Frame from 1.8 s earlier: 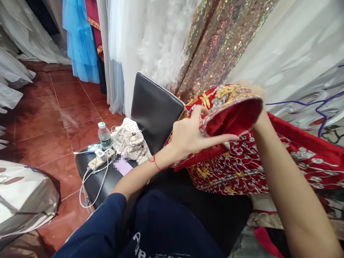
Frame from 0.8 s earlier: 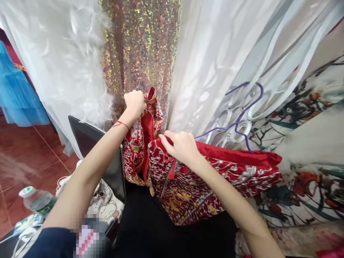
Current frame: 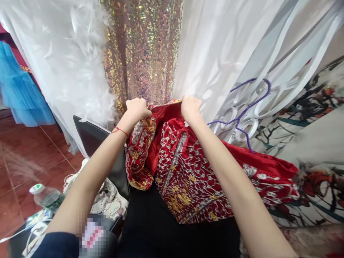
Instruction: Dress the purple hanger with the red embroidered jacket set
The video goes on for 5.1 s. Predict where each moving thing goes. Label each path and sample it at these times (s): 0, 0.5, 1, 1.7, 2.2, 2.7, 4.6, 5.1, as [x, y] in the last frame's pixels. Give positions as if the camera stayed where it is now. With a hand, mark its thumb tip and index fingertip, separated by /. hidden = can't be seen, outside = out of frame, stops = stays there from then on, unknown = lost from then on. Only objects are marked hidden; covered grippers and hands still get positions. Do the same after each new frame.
red embroidered jacket: [146, 143] [148, 121] [152, 125] [159, 175] [164, 177] [173, 175] [181, 150] [188, 149]
left hand: [149, 113]/[145, 109] [147, 86]/[140, 87] [149, 93]/[148, 100] [185, 125]/[180, 111] [202, 127]/[187, 127] [230, 121]/[229, 129] [175, 118]/[175, 115] [184, 124]/[179, 118]
right hand: [185, 101]/[182, 102] [197, 85]/[192, 83] [205, 95]/[201, 95] [197, 108]/[198, 113] [271, 139]/[259, 139] [236, 152]/[235, 153] [330, 177]/[319, 181] [291, 212]/[309, 219]

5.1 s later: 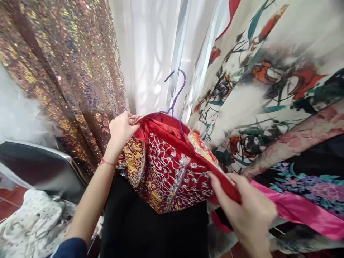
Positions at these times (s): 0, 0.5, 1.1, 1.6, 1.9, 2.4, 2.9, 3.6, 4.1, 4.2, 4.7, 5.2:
red embroidered jacket: [140, 147] [138, 144] [136, 147] [146, 147] [165, 145] [175, 156] [174, 149] [170, 151] [166, 154] [171, 161] [170, 156] [162, 156]
red embroidered skirt: [175, 172] [175, 172] [176, 167] [175, 167] [156, 177] stops
left hand: [138, 122]/[132, 118] [137, 141]/[128, 151] [199, 139]/[186, 143] [188, 135]/[186, 140] [186, 162]/[185, 156] [177, 174]/[176, 164] [166, 153]/[166, 150] [156, 168]/[156, 166] [156, 175]/[155, 177] [155, 188]/[150, 193] [127, 177]/[126, 182] [95, 186]/[91, 199]
right hand: [214, 175]/[223, 175] [210, 154]/[217, 163] [207, 150]/[208, 159] [217, 168]/[215, 170] [185, 169]/[181, 168] [209, 145]/[202, 152] [215, 144]/[221, 152] [214, 163]/[225, 169] [200, 164]/[215, 162] [180, 164]/[182, 160] [149, 143]/[156, 142] unknown

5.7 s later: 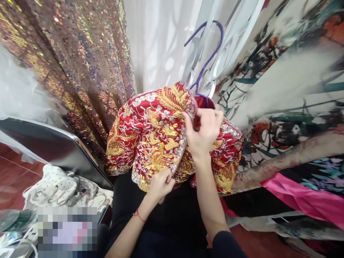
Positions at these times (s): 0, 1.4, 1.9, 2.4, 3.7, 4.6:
red embroidered jacket: [169, 140] [175, 135] [177, 131] [179, 132] stops
left hand: [169, 177]/[168, 182] [160, 170]/[159, 167] [159, 171]/[158, 168] unknown
right hand: [183, 114]/[186, 110] [170, 172]/[168, 173] [161, 175]/[163, 178] [163, 179]/[163, 179] [163, 177]/[164, 177] [161, 176]/[160, 179]

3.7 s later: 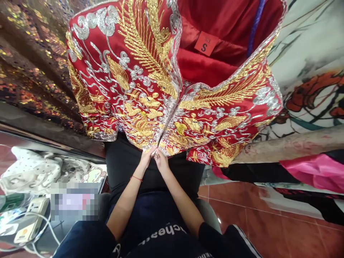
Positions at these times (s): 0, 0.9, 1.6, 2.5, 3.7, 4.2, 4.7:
red embroidered jacket: [175, 97] [176, 97] [178, 99] [177, 99] [172, 104] [170, 107] [177, 107]
left hand: [156, 147]/[154, 146] [153, 147]/[152, 147] [156, 149]/[153, 146] [154, 149]/[151, 149] [157, 137]/[156, 141] [159, 132]/[155, 136] [127, 43]/outside
right hand: [157, 149]/[158, 148] [154, 149]/[153, 151] [155, 149]/[156, 152] [160, 133]/[157, 137] [174, 93]/[163, 100] [176, 91]/[170, 106] [229, 101]/[228, 98]

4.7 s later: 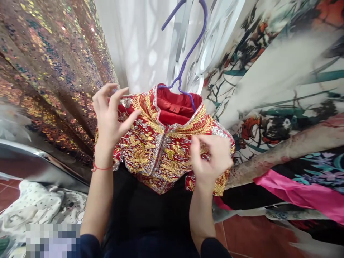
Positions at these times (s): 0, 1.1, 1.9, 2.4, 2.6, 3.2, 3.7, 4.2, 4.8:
red embroidered jacket: [166, 142] [163, 144] [164, 153] [169, 162] [168, 165] [170, 166] [169, 157] [165, 143] [165, 139]
left hand: [138, 110]/[132, 95] [119, 107]/[114, 121] [117, 116]/[117, 119] [117, 127]/[118, 126] [117, 129]/[118, 126] [117, 134]/[115, 126] [131, 133]/[116, 116] [156, 165]/[149, 167] [152, 171]/[151, 174]
right hand: [193, 138]/[193, 136] [215, 116]/[212, 121] [217, 120]/[213, 116] [166, 135]/[160, 142] [170, 132]/[163, 143] [167, 143]/[164, 154] [167, 157]/[168, 166] [160, 169]/[160, 177] [154, 173]/[153, 182]

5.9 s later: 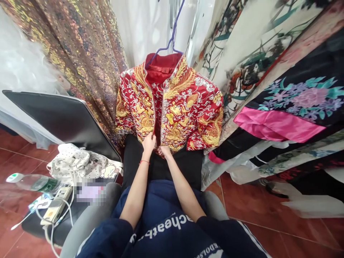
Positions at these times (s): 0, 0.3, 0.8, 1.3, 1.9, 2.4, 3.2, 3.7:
red embroidered jacket: [168, 108] [171, 108] [172, 113] [177, 115] [190, 124] [197, 128] [192, 159] [172, 163]
red embroidered skirt: [158, 111] [158, 111] [158, 111] [158, 111] [156, 113] [153, 119] [159, 115] [159, 115]
left hand: [155, 136]/[155, 138] [146, 134]/[143, 135] [140, 97]/[135, 94] [112, 67]/[109, 67] [127, 77]/[116, 65] [122, 79]/[118, 76] [188, 170]/[191, 144] [153, 149]/[154, 147]
right hand: [157, 144]/[159, 145] [159, 129]/[158, 132] [175, 68]/[181, 70] [175, 70]/[179, 73] [188, 77]/[186, 83] [201, 89]/[200, 92] [189, 137]/[184, 139] [183, 141]/[173, 134]

